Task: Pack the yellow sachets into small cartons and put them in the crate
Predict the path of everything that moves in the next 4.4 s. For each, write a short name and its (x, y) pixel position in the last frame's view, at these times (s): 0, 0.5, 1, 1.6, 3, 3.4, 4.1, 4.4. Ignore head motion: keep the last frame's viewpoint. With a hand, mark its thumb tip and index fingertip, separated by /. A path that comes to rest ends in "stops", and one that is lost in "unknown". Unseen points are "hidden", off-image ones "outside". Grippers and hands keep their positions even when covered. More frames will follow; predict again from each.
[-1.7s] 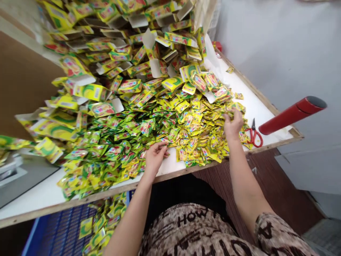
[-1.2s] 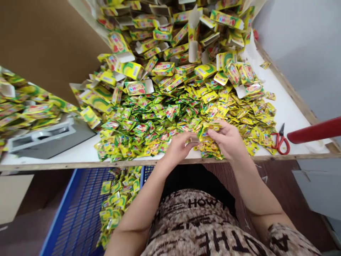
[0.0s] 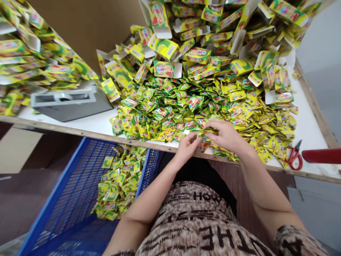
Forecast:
small yellow-green carton: (198, 143) (200, 142) (201, 140) (206, 141) (204, 142) (205, 145) (203, 141) (203, 143)
bunch of yellow sachets: (205, 132) (216, 129) (215, 126) (215, 121) hidden hidden hidden hidden
left hand: (204, 138)/(205, 136) (206, 129)/(207, 126) (209, 126)/(209, 131) (215, 127)/(212, 127) (208, 146)/(207, 142) (203, 141)/(207, 139) (205, 135)/(204, 130) (206, 142)/(205, 138)
right hand: (208, 133)/(205, 131) (216, 131)/(218, 120) (216, 125)/(218, 117) (213, 126)/(216, 118) (205, 143)/(204, 145) (213, 143)/(211, 141) (207, 136)/(206, 133) (208, 139)/(206, 137)

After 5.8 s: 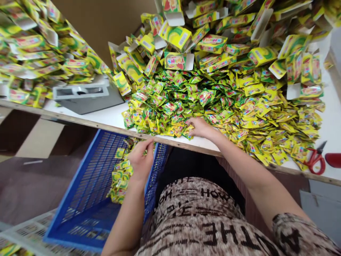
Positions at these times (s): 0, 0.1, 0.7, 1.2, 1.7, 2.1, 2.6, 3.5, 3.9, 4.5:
small yellow-green carton: hidden hidden hidden hidden (213, 49) (219, 109) (207, 122) (197, 131) (199, 134) (197, 133)
small yellow-green carton: hidden hidden hidden hidden hidden (226, 115) (204, 119) stops
bunch of yellow sachets: (189, 129) (189, 129) (200, 129) (204, 128) (206, 128) (211, 128) (250, 123) hidden hidden hidden
left hand: (152, 144)/(153, 139) (163, 141)/(166, 137) (194, 129)/(190, 130) (205, 131)/(202, 126) (221, 63)/(218, 55) (212, 113)/(215, 108) (207, 131)/(204, 117) (200, 134)/(200, 131) (198, 133)/(198, 130) (196, 128)/(197, 126)
right hand: (190, 135)/(188, 125) (188, 134)/(189, 125) (200, 131)/(207, 132) (205, 130)/(206, 127) (204, 129)/(206, 129) (207, 129)/(208, 129) (240, 125)/(241, 127) (204, 129)/(201, 130) (202, 133)/(199, 130) (199, 127)/(198, 127)

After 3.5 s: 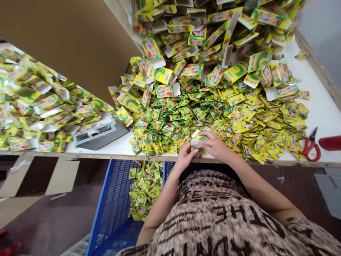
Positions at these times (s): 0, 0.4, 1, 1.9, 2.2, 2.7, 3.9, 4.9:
small yellow-green carton: (195, 147) (197, 149) (195, 149) (152, 187) hidden hidden hidden hidden
small yellow-green carton: (197, 135) (197, 135) (197, 135) (197, 135) (197, 135) (204, 142) (200, 148) (199, 148)
bunch of yellow sachets: hidden hidden hidden (208, 114) (200, 114) (218, 134) (202, 141) hidden
left hand: (198, 149)/(198, 145) (195, 149)/(195, 146) (193, 145)/(194, 142) (155, 183)/(157, 180) (167, 175)/(168, 172) (211, 146)/(208, 135) (202, 149)/(202, 144) (195, 143)/(195, 139)
right hand: (200, 145)/(198, 146) (199, 148)/(196, 146) (195, 144)/(195, 143) (209, 117)/(209, 110) (200, 118)/(197, 112) (217, 132)/(216, 130) (202, 142)/(201, 142) (199, 140)/(197, 139)

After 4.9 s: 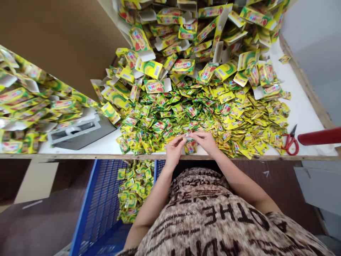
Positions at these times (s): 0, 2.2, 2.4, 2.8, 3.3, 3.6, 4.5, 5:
bunch of yellow sachets: hidden hidden (198, 137) (196, 143) (197, 145) (200, 148) (221, 125) hidden
small yellow-green carton: hidden hidden hidden hidden hidden hidden (200, 117) (195, 138)
right hand: (190, 137)/(188, 136) (208, 136)/(205, 133) (199, 137)/(196, 135) (199, 142)/(193, 140) (197, 147)/(195, 143) (199, 152)/(197, 152) (214, 131)/(212, 125) (198, 138)/(195, 136)

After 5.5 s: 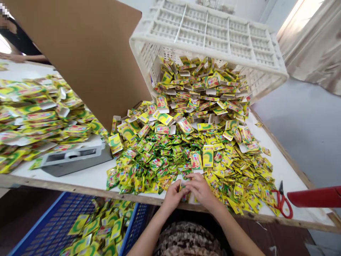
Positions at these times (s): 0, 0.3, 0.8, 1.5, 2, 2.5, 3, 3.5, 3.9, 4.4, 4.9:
small yellow-green carton: (185, 186) (186, 193) (182, 187) (183, 188) (183, 192) hidden hidden hidden hidden hidden hidden
bunch of yellow sachets: hidden hidden hidden hidden hidden (210, 178) (211, 180) (195, 173) (185, 178) (190, 189) (197, 188)
left hand: (189, 188)/(187, 188) (185, 188)/(188, 185) (183, 183)/(183, 178) (182, 190)/(182, 182) (183, 191)/(185, 187) (128, 218)/(127, 216) (181, 181)/(184, 178) (179, 176)/(176, 173) (182, 178)/(181, 175) (188, 196)/(189, 183) (196, 190)/(193, 184)
right hand: (187, 187)/(185, 187) (187, 189)/(185, 188) (185, 181)/(185, 181) (186, 189)/(185, 183) (188, 189)/(185, 188) (206, 179)/(209, 173) (206, 180)/(208, 176) (190, 179)/(192, 172) (182, 182)/(185, 179) (187, 193)/(191, 190) (197, 188)/(199, 190)

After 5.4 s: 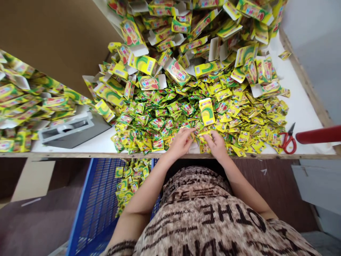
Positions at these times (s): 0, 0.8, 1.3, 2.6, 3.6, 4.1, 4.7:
small yellow-green carton: (186, 134) (193, 136) (191, 142) (183, 146) (180, 145) (181, 148) hidden
small yellow-green carton: (207, 112) (207, 112) (207, 112) (207, 112) (207, 112) (207, 112) (179, 127)
left hand: (192, 140)/(197, 134) (199, 141)/(193, 136) (199, 144)/(193, 139) (193, 146)/(193, 141) (184, 139)/(185, 135) (188, 146)/(189, 141) (152, 167)/(153, 159)
right hand: (204, 137)/(206, 137) (203, 135)/(200, 128) (198, 138)/(197, 139) (193, 148)/(191, 145) (187, 139)/(187, 138) (194, 143)/(189, 141) (187, 134)/(185, 129)

